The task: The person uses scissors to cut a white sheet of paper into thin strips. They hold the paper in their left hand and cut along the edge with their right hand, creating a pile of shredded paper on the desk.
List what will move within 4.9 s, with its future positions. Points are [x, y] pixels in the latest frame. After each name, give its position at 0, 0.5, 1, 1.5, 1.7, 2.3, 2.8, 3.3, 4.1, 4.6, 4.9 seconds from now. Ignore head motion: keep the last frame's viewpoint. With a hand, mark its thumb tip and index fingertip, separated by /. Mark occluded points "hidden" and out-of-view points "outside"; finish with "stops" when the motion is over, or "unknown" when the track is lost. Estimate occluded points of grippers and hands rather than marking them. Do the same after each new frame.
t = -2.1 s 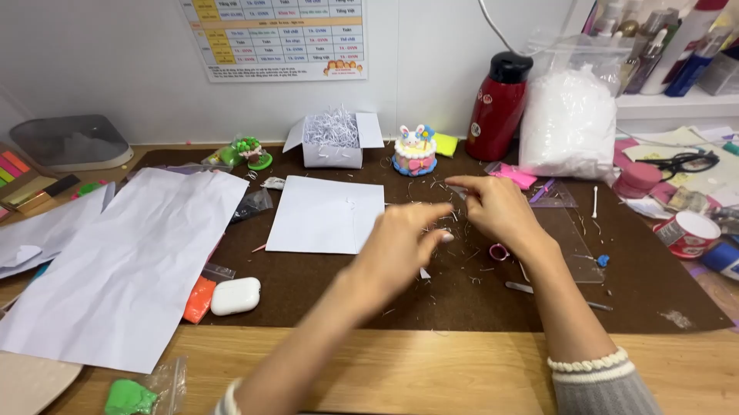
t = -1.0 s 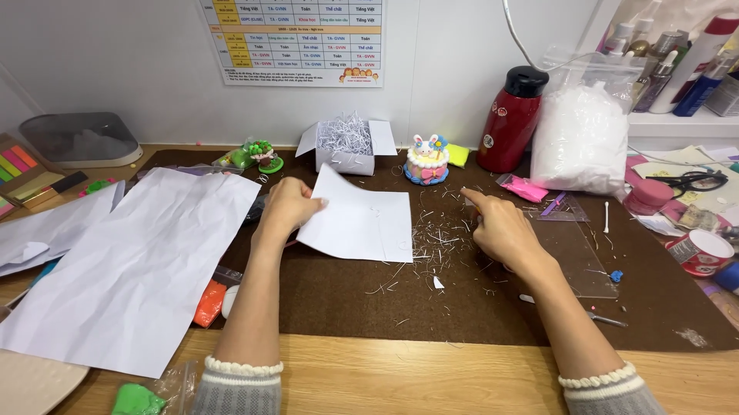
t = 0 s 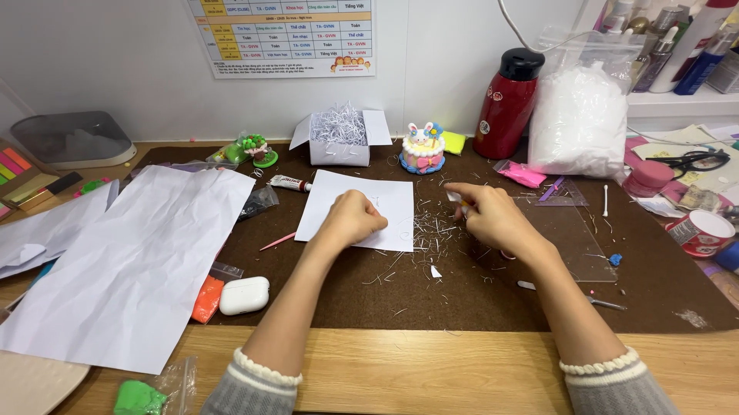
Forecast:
yellow sculpting tool with white tips: [466, 211] [465, 228] [461, 237] [465, 232] [465, 230] [453, 240] [451, 238] [446, 234] [477, 219] [477, 203] [471, 230]
thin white paper strip: hidden hidden hidden hidden [405, 211] [409, 215] [405, 205] [408, 201] [415, 190] [425, 189] [418, 189]
left hand: [381, 227]/[378, 229] [377, 246]/[374, 243] [387, 223]/[386, 223] [400, 210]/[404, 207] [406, 215]/[409, 209] [407, 213]/[415, 218] [403, 210]/[406, 220] [404, 204]/[406, 215] [396, 195]/[405, 201] [406, 205]/[411, 212] [410, 200]/[418, 206]
right hand: [467, 211]/[446, 190] [452, 218]/[434, 202] [435, 227]/[413, 211] [434, 206]/[417, 185] [436, 203]/[420, 185] [423, 220]/[410, 200] [419, 225]/[408, 200] [422, 212]/[406, 191] [455, 192]/[444, 170] [471, 191]/[447, 168] [440, 204]/[424, 182]

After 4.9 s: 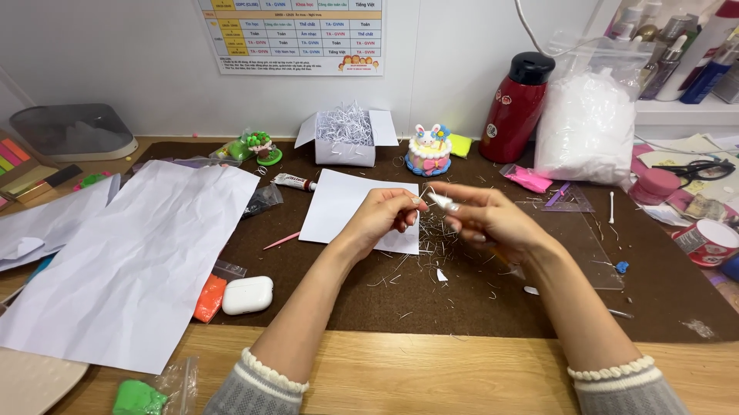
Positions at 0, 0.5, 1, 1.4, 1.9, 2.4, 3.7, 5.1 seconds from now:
white paper sheet: [353, 210] [353, 210] [353, 210] [382, 198] [359, 180] [329, 128] [363, 140] [318, 126]
scissors with purple handles: [524, 243] [524, 243] [524, 243] [524, 243] [524, 243] [500, 237] [501, 223] [380, 184]
yellow sculpting tool with white tips: [477, 234] [470, 233] [463, 233] stops
thin white paper strip: [426, 191] [398, 173] hidden hidden hidden hidden hidden hidden
left hand: [418, 202]/[426, 208] [388, 181]/[390, 186] [331, 113]/[334, 86] [352, 205]/[323, 192] [325, 167]/[315, 167] [287, 128]/[273, 136] [313, 143]/[322, 136] [377, 159]/[387, 176]
right hand: [449, 208]/[433, 184] [508, 197]/[485, 177] [513, 188]/[489, 168] [489, 202]/[481, 177] [510, 255]/[533, 257] [518, 266]/[562, 261] [548, 245]/[569, 242] [409, 217]/[411, 254]

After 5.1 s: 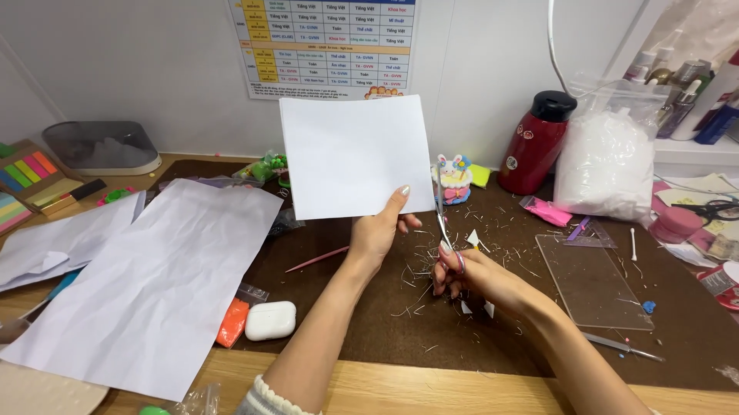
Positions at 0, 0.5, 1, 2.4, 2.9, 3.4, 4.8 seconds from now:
white paper sheet: [356, 157] [358, 159] [355, 158] [371, 162] [388, 168] [403, 173] [385, 166]
scissors with purple handles: [443, 226] [440, 229] [441, 229] [446, 228] [455, 222] [467, 213] [475, 208]
left hand: [406, 189]/[415, 206] [410, 187]/[408, 204] [414, 175]/[404, 190] [421, 186]/[426, 209] [428, 208]/[442, 232] [439, 212]/[447, 247] [423, 207]/[437, 233]
right hand: [438, 248]/[437, 285] [436, 249]/[434, 283] [436, 251]/[436, 285] [434, 248]/[440, 281] [441, 234]/[440, 275] [452, 225]/[448, 267] [465, 212]/[454, 262]

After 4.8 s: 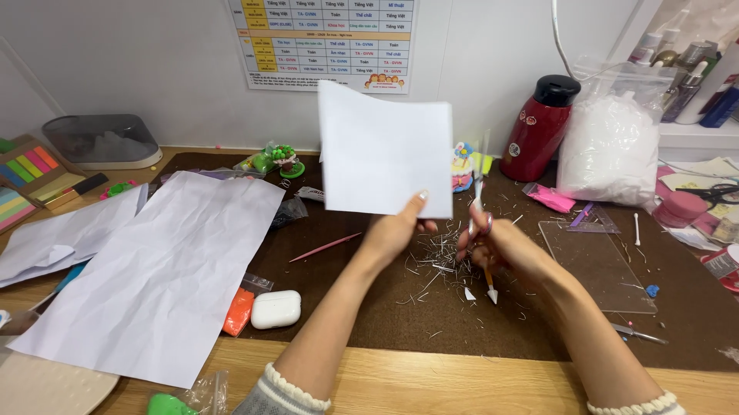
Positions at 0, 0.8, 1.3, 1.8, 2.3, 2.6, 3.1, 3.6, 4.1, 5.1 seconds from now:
white paper sheet: [387, 153] [363, 147] [359, 147] [374, 152] [389, 155] [400, 159] [416, 168] [409, 166] [415, 168] [431, 175]
scissors with purple handles: [478, 194] [440, 217] [439, 217] [447, 215] [455, 209] [462, 206] [475, 197] [475, 194] [477, 196] [493, 190]
left hand: [426, 194]/[441, 220] [407, 179]/[428, 196] [407, 179]/[426, 195] [419, 184]/[433, 217] [426, 196]/[436, 229] [434, 198]/[443, 231] [446, 208]/[452, 242] [442, 204]/[451, 235] [448, 204]/[457, 239] [458, 218]/[466, 251]
right hand: [468, 198]/[458, 249] [433, 240]/[439, 277] [431, 245]/[438, 278] [435, 236]/[439, 269] [446, 225]/[446, 259] [450, 216]/[448, 253] [463, 203]/[456, 246] [469, 201]/[460, 247] [463, 206]/[465, 242] [482, 197]/[481, 232]

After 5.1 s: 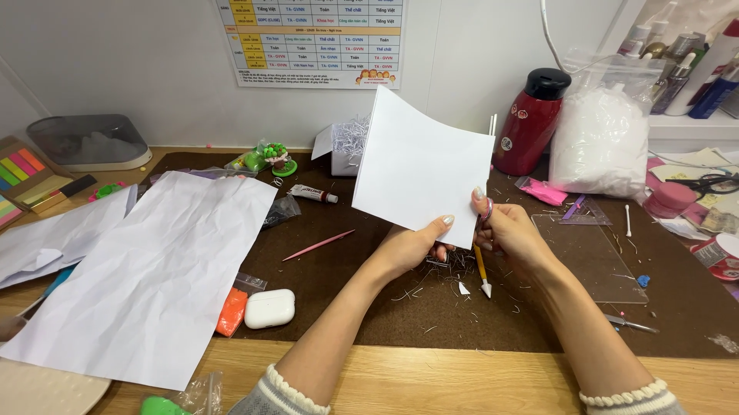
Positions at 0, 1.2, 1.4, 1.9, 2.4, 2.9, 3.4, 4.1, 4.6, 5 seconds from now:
white paper sheet: [423, 171] [344, 146] [347, 147] [362, 151] [381, 154] [396, 159] [415, 167] [411, 163] [346, 142] [349, 142]
scissors with purple handles: [485, 184] [432, 209] [433, 210] [439, 208] [448, 200] [458, 198] [474, 187] [485, 181] [428, 212] [428, 212]
left hand: [450, 214]/[459, 247] [403, 174]/[418, 189] [402, 175]/[418, 192] [412, 182]/[425, 206] [422, 194]/[433, 222] [429, 204]/[438, 233] [444, 214]/[452, 242] [443, 214]/[450, 241] [399, 175]/[413, 191] [402, 173]/[418, 190]
right hand: [474, 192]/[474, 227] [428, 240]/[437, 267] [428, 237]/[436, 267] [431, 231]/[437, 260] [438, 220]/[442, 252] [446, 208]/[446, 245] [462, 195]/[461, 232] [476, 190]/[468, 227] [425, 231]/[425, 266] [423, 232]/[427, 266]

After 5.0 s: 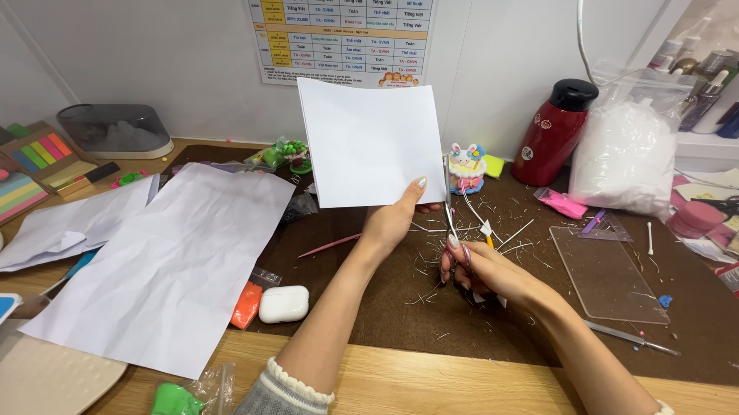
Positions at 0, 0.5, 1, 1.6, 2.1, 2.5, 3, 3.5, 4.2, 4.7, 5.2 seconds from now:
white paper sheet: [373, 143] [370, 143] [389, 149] [403, 156] [416, 161] [431, 168] [421, 164] [430, 169] [447, 177] [370, 146] [375, 145]
scissors with purple handles: [449, 217] [448, 217] [457, 211] [466, 208] [475, 204] [488, 198] [485, 196] [488, 199] [509, 186] [454, 216] [452, 217]
left hand: [425, 177]/[439, 195] [421, 177]/[436, 193] [433, 187]/[446, 213] [447, 195]/[457, 229] [452, 201]/[463, 236] [461, 211]/[467, 243] [457, 210]/[465, 234] [465, 216]/[473, 243] [478, 229]/[482, 259] [424, 181]/[437, 198] [445, 174]/[430, 188]
right hand: [443, 236]/[444, 271] [445, 245]/[449, 272] [448, 235]/[450, 270] [455, 220]/[455, 261] [464, 216]/[460, 254] [477, 204]/[473, 243] [479, 208]/[467, 253] [472, 211]/[470, 246] [497, 196]/[492, 235] [451, 228]/[446, 270] [447, 235]/[446, 272]

